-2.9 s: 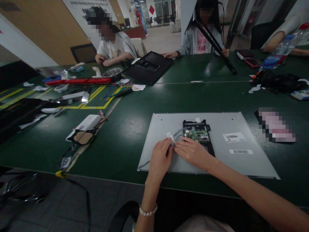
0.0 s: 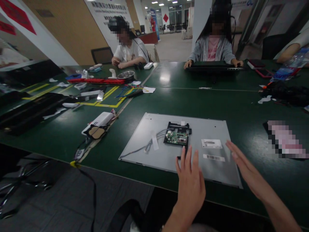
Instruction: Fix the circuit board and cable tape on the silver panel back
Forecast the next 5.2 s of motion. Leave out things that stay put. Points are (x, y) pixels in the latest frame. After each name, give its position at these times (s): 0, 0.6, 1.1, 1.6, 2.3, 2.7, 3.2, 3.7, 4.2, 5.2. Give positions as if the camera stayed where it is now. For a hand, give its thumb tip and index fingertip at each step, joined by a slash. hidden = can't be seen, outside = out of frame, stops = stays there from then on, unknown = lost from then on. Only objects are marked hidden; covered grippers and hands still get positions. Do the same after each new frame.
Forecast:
green circuit board in black bracket: (177, 136) (164, 132) (157, 126) (151, 119) stops
long white tape strip: (155, 142) (155, 142) (155, 142) (155, 142) (135, 130) (135, 130) (151, 102) stops
short white tape piece: (182, 123) (182, 123) (182, 123) (182, 123) (182, 123) (182, 123) (182, 123) (168, 113) (156, 105) (156, 104)
left hand: (196, 171)/(199, 151) (169, 148)/(167, 134) (163, 137)/(161, 126) (158, 129)/(155, 119) (135, 126)/(134, 120) (131, 124)/(133, 124) (145, 104)/(145, 104) (154, 107)/(157, 99) stops
right hand: (232, 158)/(228, 143) (196, 163)/(194, 148) (188, 158)/(188, 143) (185, 155)/(184, 141) stops

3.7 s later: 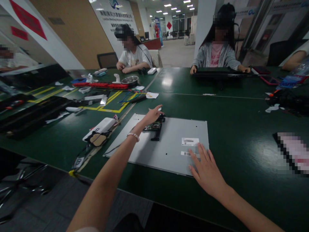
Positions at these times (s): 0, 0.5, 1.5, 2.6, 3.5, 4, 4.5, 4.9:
silver display panel: (161, 144) (161, 144) (161, 144) (164, 148) (198, 158) (222, 165) (226, 162) (226, 162)
green circuit board in black bracket: (153, 126) (153, 126) (153, 126) (153, 126) (153, 126) (153, 126) (153, 126) (204, 137)
left hand: (158, 113)/(161, 105) (160, 115)/(162, 107) (160, 113)/(160, 107) (126, 119)/(129, 121) (144, 131)/(148, 126) (169, 137)/(166, 129) unknown

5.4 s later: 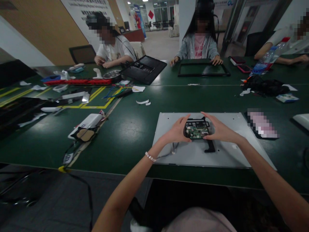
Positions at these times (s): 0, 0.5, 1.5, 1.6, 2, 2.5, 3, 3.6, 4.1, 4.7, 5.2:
green circuit board in black bracket: (198, 130) (203, 137) (198, 135) stops
long white tape strip: (142, 102) (142, 102) (148, 101) (148, 101) (152, 103) (158, 107) (173, 123) (165, 122) stops
short white tape piece: (148, 104) (148, 104) hidden hidden hidden hidden (176, 124) (172, 124) stops
left hand: (191, 141)/(191, 113) (195, 149)/(193, 122) (149, 102)/(146, 105) (149, 103)/(146, 105) (145, 104)/(146, 105) (155, 112)/(158, 110) (173, 128)/(175, 126) (168, 135)/(163, 120) (171, 135)/(173, 121) (169, 140)/(172, 127) (172, 142)/(172, 131)
right hand: (205, 137)/(202, 114) (215, 139)/(213, 122) (213, 138)/(210, 128) stops

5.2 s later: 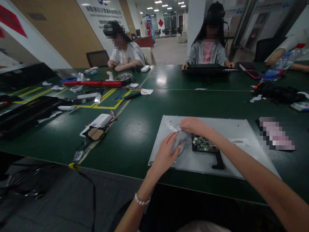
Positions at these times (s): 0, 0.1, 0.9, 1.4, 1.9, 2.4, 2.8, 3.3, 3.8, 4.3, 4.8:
long white tape strip: (172, 128) (172, 128) (172, 128) (172, 128) (172, 128) (172, 128) (174, 126) (174, 128) (185, 150) (182, 145) (183, 143)
short white tape piece: (179, 128) (179, 127) (208, 126) (211, 125) stops
left hand: (180, 146)/(180, 134) (182, 146)/(182, 135) (208, 156)/(209, 141) (208, 155)/(210, 141) (209, 155)/(210, 140) (201, 149)/(203, 135) (169, 125)/(168, 117) (167, 122)/(169, 122) (178, 141)/(181, 141) (177, 141)/(180, 138) (179, 147)/(184, 144)
right hand: (183, 128)/(179, 129) (184, 127)/(182, 128) (211, 129)/(208, 131) (213, 127)/(209, 127) (210, 129)/(206, 129) (211, 129)/(207, 128) (214, 128)/(209, 127) (215, 127)/(210, 125) (198, 155)/(189, 147) (190, 157)/(185, 156) (189, 155)/(183, 154)

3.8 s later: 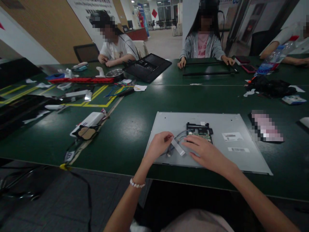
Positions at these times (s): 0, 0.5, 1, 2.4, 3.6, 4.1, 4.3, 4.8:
silver display panel: (204, 140) (204, 140) (204, 140) (204, 140) (204, 140) (204, 140) (203, 140) (194, 138)
long white tape strip: (178, 147) (175, 143) (176, 141) (172, 141) (175, 142) stops
left hand: (172, 138)/(174, 139) (171, 138)/(174, 136) (172, 144)/(177, 141) (177, 147)/(177, 138) (152, 142)/(150, 135) (152, 142)/(148, 134) (151, 142)/(147, 133) (151, 140)/(143, 130)
right hand: (191, 151)/(182, 144) (183, 154)/(178, 153) (183, 152)/(177, 152) (178, 178)/(177, 154) (251, 146)/(247, 140) (260, 147)/(257, 142) (257, 145)/(254, 142) (248, 144)/(244, 139)

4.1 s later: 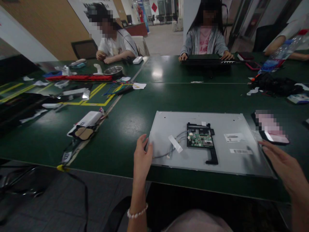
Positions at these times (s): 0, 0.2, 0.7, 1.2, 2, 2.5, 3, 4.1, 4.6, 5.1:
silver display panel: (205, 142) (205, 142) (195, 140) (165, 136) (141, 133) stops
green circuit board in black bracket: (200, 137) (200, 137) (200, 137) (200, 137) (200, 137) (139, 126) (137, 118) (131, 115) stops
left hand: (151, 144)/(147, 135) (151, 143)/(146, 134) (150, 141)/(142, 131) (191, 155)/(191, 140) (170, 151)/(167, 140) (152, 138)/(148, 127) (143, 124)/(141, 117) unknown
right hand: (265, 149)/(260, 144) (261, 148)/(258, 143) (252, 146)/(247, 140) (210, 152)/(206, 141) (174, 162)/(169, 146) (172, 163)/(167, 145) stops

